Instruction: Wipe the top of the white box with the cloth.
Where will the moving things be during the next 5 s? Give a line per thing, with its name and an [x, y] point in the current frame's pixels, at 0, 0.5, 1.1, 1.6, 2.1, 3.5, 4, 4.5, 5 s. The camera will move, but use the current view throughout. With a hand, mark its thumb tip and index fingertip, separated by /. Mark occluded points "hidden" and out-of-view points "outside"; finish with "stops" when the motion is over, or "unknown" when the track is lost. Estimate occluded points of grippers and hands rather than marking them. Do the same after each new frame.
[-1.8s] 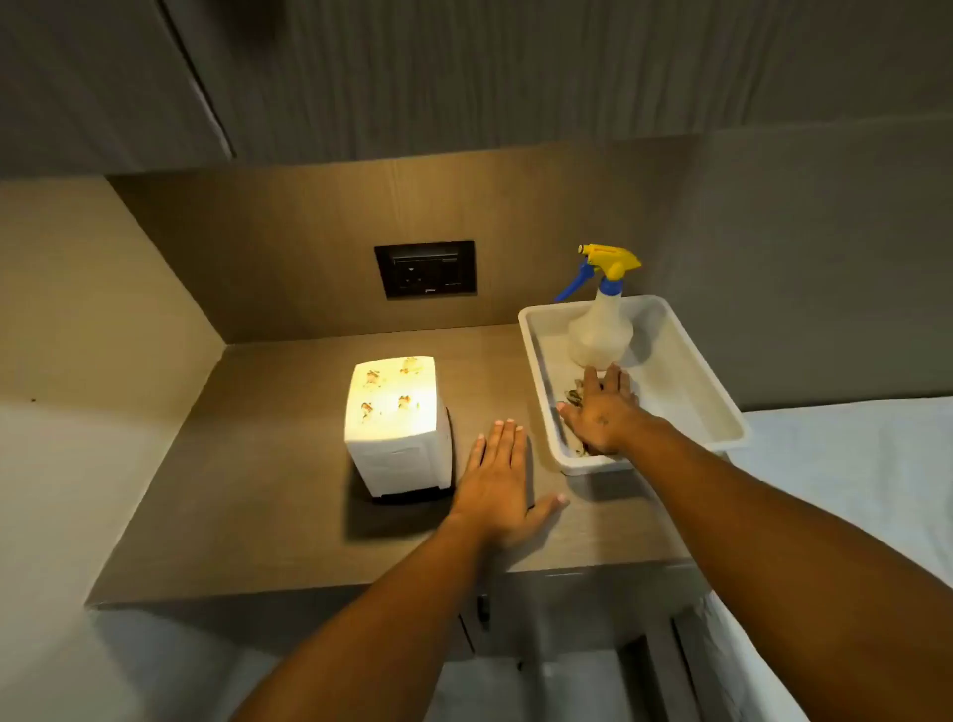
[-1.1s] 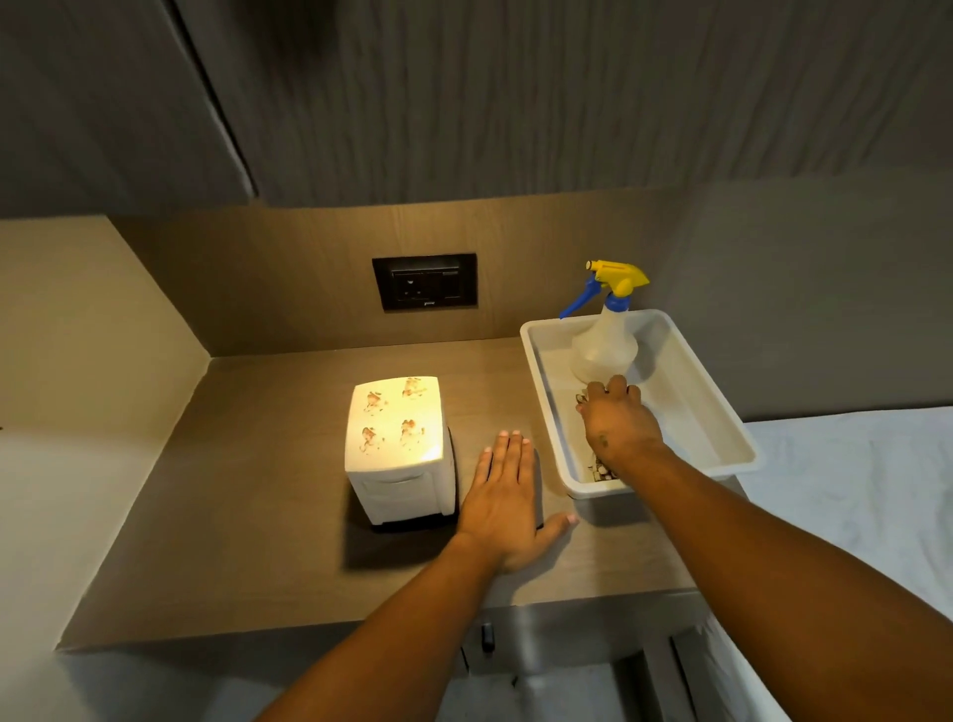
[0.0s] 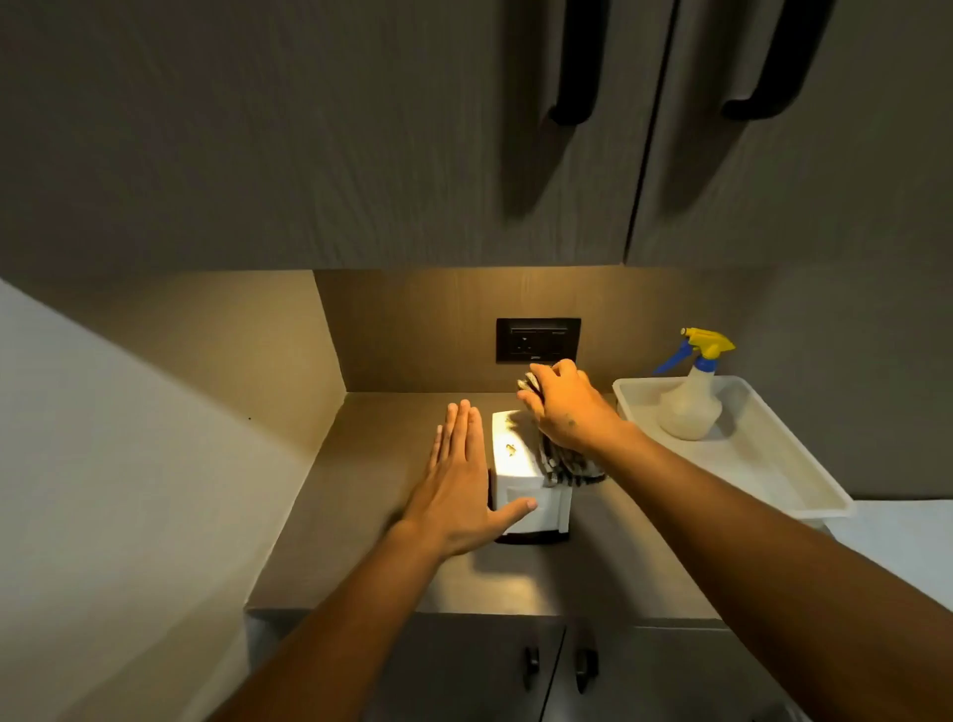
brown and white checkered cloth: [560, 447] [541, 450] [538, 448] [530, 443] [532, 437] [502, 416] [509, 417] [494, 433] [528, 457]
left hand: [537, 491]/[472, 402] [544, 515]/[491, 414] [540, 513]/[509, 426] [541, 513]/[508, 426] [543, 509]/[509, 424] [544, 510]/[507, 434] [544, 510]/[508, 429] [545, 511]/[512, 425] [545, 512]/[512, 436]
right hand: [520, 390]/[529, 374] [522, 419]/[528, 395] [522, 421]/[527, 408] [525, 427]/[525, 410] [526, 419]/[528, 402] [497, 414]/[501, 402] [502, 416]/[509, 403] [493, 412]/[499, 405] [510, 381]/[538, 392]

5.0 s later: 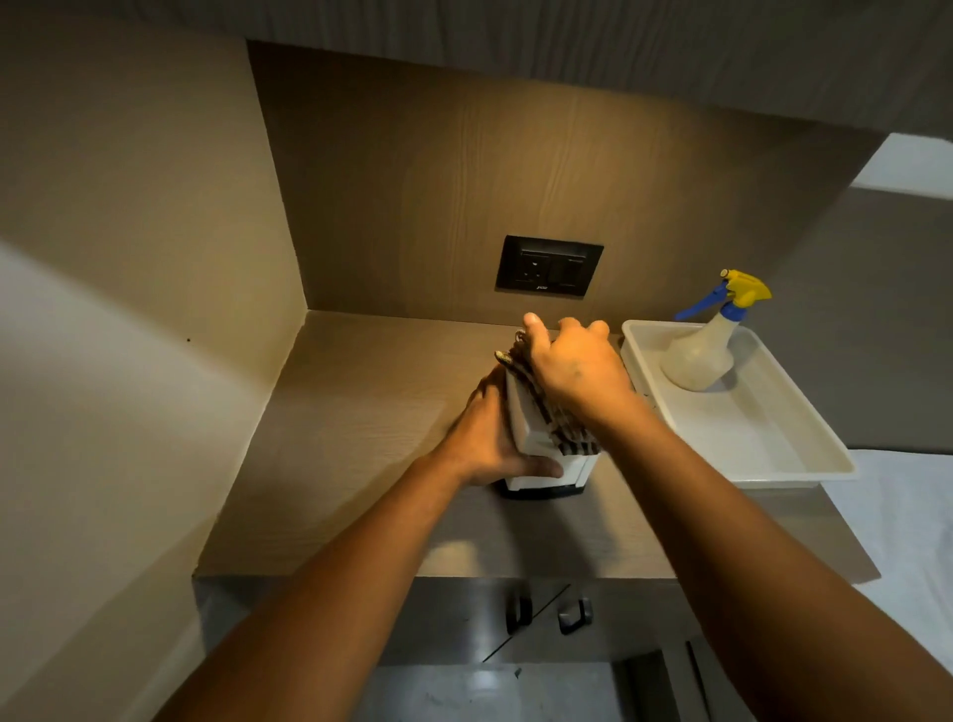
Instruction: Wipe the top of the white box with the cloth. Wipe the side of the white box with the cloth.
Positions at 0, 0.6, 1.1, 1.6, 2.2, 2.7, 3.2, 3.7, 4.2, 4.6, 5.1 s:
brown and white checkered cloth: [554, 409] [545, 410] [557, 420] [575, 427] [589, 415] [574, 411] [537, 396] [550, 400] [679, 474] [659, 481] [615, 443]
left hand: [566, 472]/[521, 380] [566, 470]/[526, 371] [565, 466]/[527, 372] [570, 472]/[533, 368] [572, 475]/[523, 366] [569, 476]/[526, 372] [562, 470]/[531, 377] [568, 476]/[529, 373] [592, 426]/[511, 332] [607, 376]/[558, 340] [598, 382]/[573, 339]
right hand: [538, 316]/[561, 331] [535, 373]/[533, 338] [536, 374]/[533, 342] [553, 379]/[549, 347] [570, 373]/[565, 348] [573, 410]/[572, 354] [550, 409]/[544, 357] [564, 415]/[555, 355] [708, 440]/[665, 430] [689, 447]/[652, 439] [639, 416]/[634, 405]

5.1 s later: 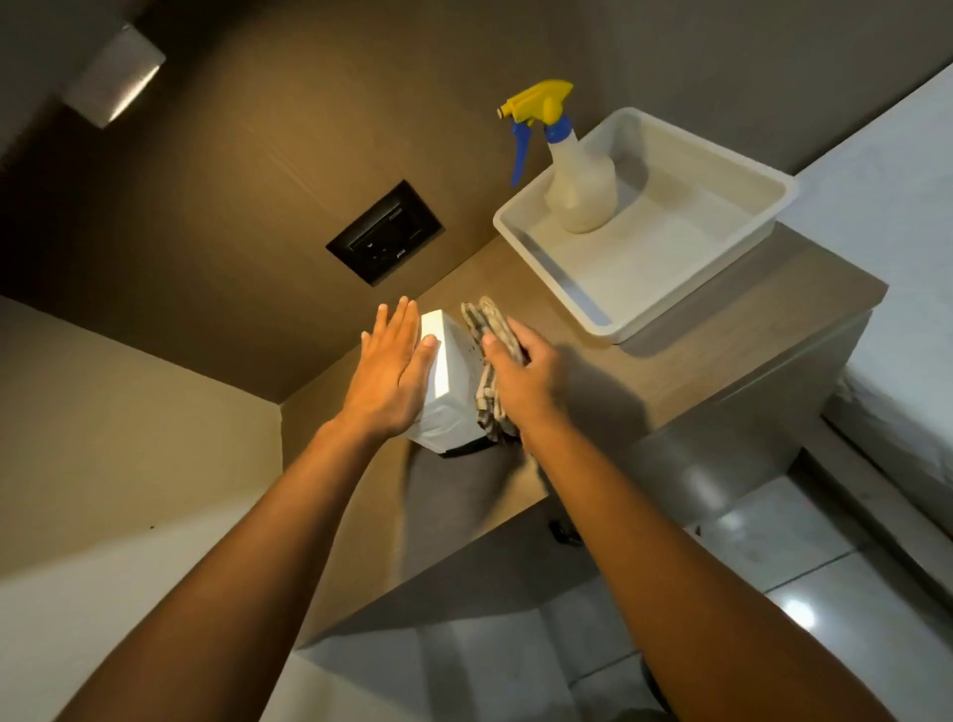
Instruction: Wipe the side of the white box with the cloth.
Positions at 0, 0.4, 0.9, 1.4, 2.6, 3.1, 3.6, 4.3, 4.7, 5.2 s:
brown and white checkered cloth: [491, 369] [472, 358] [474, 377] [476, 410] [457, 378] [461, 357] [483, 418] [483, 406] [492, 386] [497, 375]
left hand: [430, 335]/[409, 301] [428, 336]/[410, 301] [428, 337]/[410, 302] [428, 335]/[411, 301] [409, 333]/[405, 304] [411, 333]/[409, 303] [410, 334]/[406, 301] [412, 333]/[409, 304] [416, 331]/[408, 299] [421, 332]/[409, 301]
right hand: [487, 335]/[494, 318] [466, 333]/[468, 320] [473, 349]/[476, 331] [482, 372]/[486, 356] [454, 350]/[429, 327] [453, 324]/[426, 305] [496, 390]/[499, 359] [489, 364]/[490, 344] [494, 345]/[491, 327] [489, 339]/[486, 321]

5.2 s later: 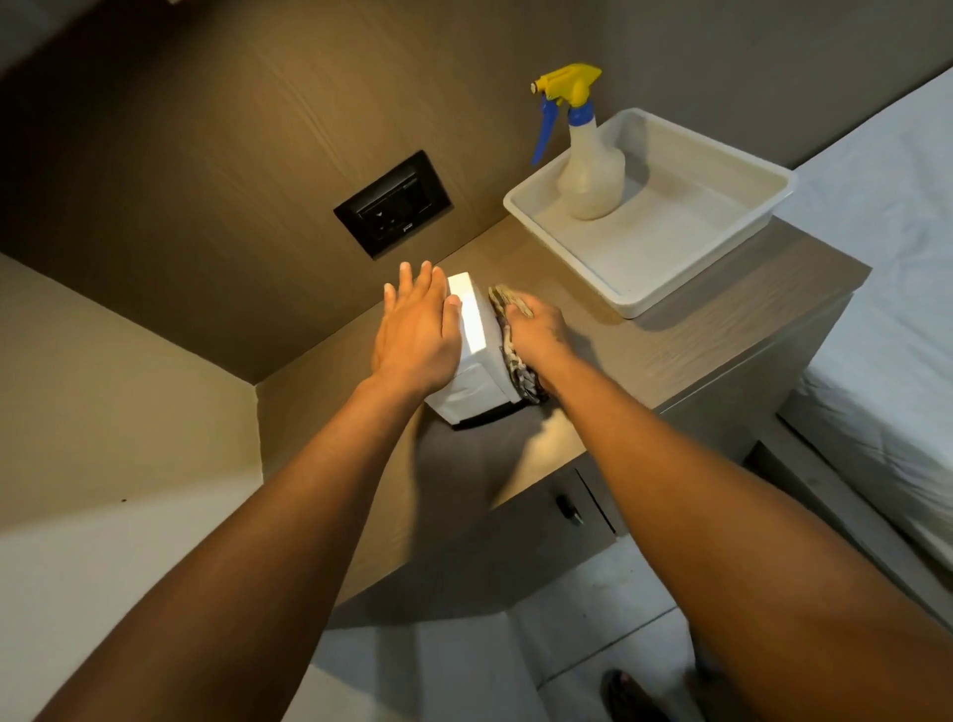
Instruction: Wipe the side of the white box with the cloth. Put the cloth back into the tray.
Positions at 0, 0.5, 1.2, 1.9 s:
brown and white checkered cloth: [514, 347] [506, 340] [660, 211] [625, 252]
left hand: [450, 292]/[433, 264] [448, 294]/[432, 268] [589, 267]/[547, 230] [607, 324]/[557, 307]
right hand: [509, 309]/[504, 293] [497, 298]/[484, 276] [620, 162]/[620, 180] [608, 254]/[626, 211]

